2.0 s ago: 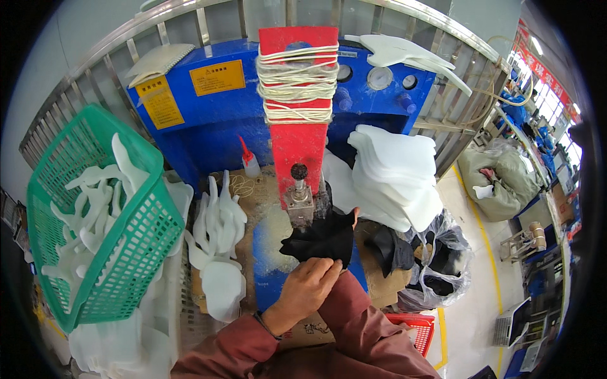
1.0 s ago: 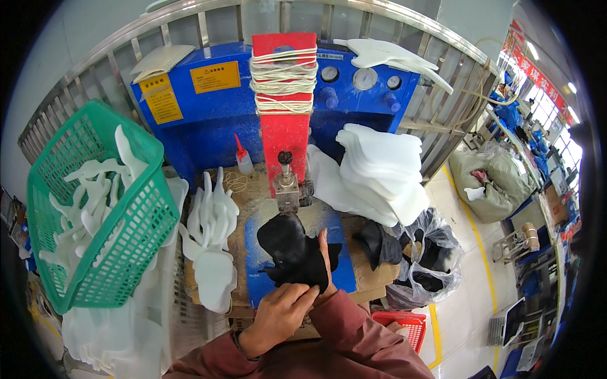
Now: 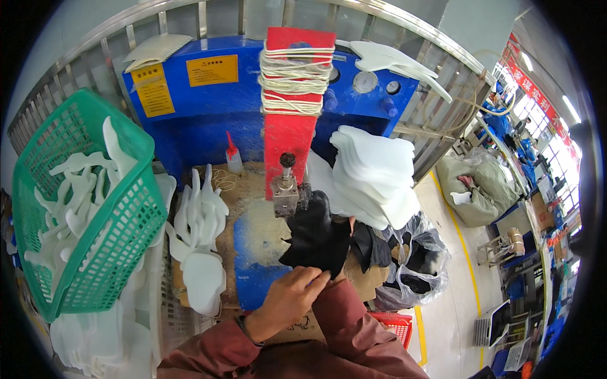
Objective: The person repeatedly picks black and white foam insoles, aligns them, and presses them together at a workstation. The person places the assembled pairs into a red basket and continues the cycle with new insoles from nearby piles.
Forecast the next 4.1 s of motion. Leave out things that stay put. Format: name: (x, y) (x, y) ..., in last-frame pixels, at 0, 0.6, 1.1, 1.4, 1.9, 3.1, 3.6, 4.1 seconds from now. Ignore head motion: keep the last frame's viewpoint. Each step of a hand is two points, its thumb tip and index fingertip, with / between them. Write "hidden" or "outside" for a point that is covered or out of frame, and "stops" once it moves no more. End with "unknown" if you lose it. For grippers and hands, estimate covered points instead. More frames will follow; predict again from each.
black fabric shoe piece: (317, 237) (311, 241) (310, 249) (319, 245) (306, 251) (311, 307) (309, 307) (314, 290)
white foam insole pad: (203, 281) (203, 281) (203, 281) (203, 281) (209, 283) (304, 283) (310, 281) (305, 286)
left hand: (315, 286)/(324, 275) (308, 291)/(319, 280) (258, 292)/(257, 278) (204, 265)/(202, 253) (202, 262)/(201, 255) (270, 266)/(269, 261) (279, 260)/(278, 253) (287, 280)/(303, 268)
right hand: (349, 216)/(309, 207) (341, 220)/(300, 212) (343, 219)/(301, 207) (331, 225)/(310, 203) (337, 219)/(297, 207) (335, 260)/(290, 259) (331, 266)/(294, 262) (320, 262)/(287, 260)

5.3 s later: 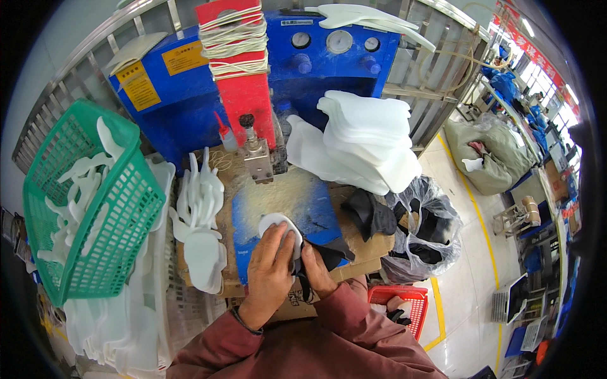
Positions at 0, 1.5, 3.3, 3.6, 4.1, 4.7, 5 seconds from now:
black fabric shoe piece: (321, 258) (323, 280) (349, 265) (368, 274) (407, 326) (399, 316) (399, 316)
white foam insole pad: (283, 237) (302, 247) (324, 223) (358, 228) (402, 322) hidden hidden
left hand: (286, 258)/(290, 235) (279, 246)/(278, 249) (368, 291)/(335, 249) (358, 344)/(368, 321) (326, 318)/(324, 310) (325, 309)/(323, 307) (322, 299)/(323, 299)
right hand: (303, 245)/(285, 232) (341, 237)/(298, 233) (367, 245)/(340, 235) (399, 232)/(368, 220) (424, 325)/(424, 325) (426, 229)/(426, 224) (419, 264)/(423, 260)

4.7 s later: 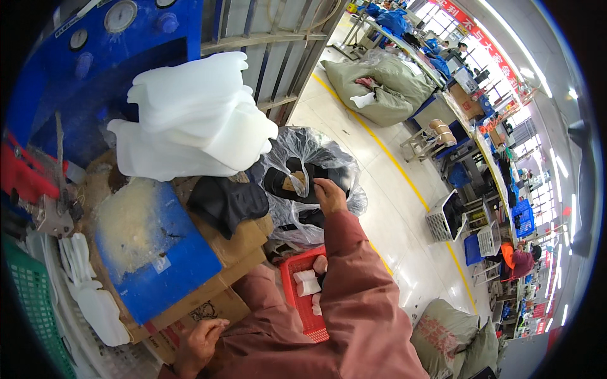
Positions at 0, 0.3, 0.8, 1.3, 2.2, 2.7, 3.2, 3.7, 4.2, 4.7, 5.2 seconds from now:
black fabric shoe piece: (228, 203) (228, 203) (228, 203) (232, 200) (176, 316) (150, 302) (160, 294) (135, 250) (116, 228) (108, 231) (106, 251)
left hand: (222, 327)/(220, 324) (214, 318)/(217, 316) (230, 314)/(227, 295) (232, 323)/(230, 305) (160, 284)/(158, 274) (153, 297)/(153, 287) (201, 322)/(206, 312) (172, 299)/(164, 287) (147, 272)/(143, 255) (134, 266)/(130, 251) (136, 291)/(131, 279)
right hand: (316, 188)/(315, 182) (326, 222)/(330, 216) (326, 215)/(332, 207) (235, 222)/(242, 194) (190, 267)/(176, 265) (183, 292)/(165, 292) (203, 260)/(166, 268) (173, 215)/(130, 220) (150, 179)/(108, 172) (135, 178)/(98, 187) (130, 207)/(100, 227)

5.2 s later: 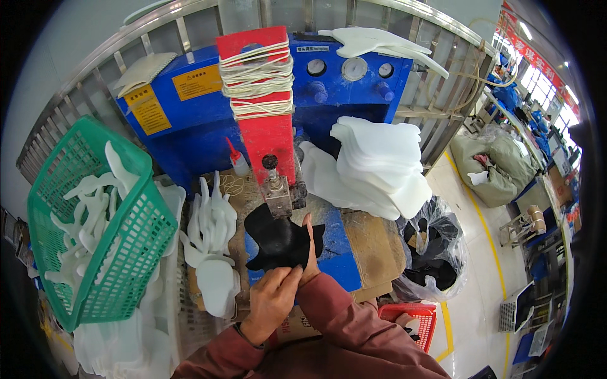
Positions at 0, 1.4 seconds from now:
black fabric shoe piece: (281, 240) (318, 240)
left hand: (295, 279)/(299, 269) (325, 290)/(331, 276)
right hand: (308, 215)/(271, 220) (358, 220)/(315, 216)

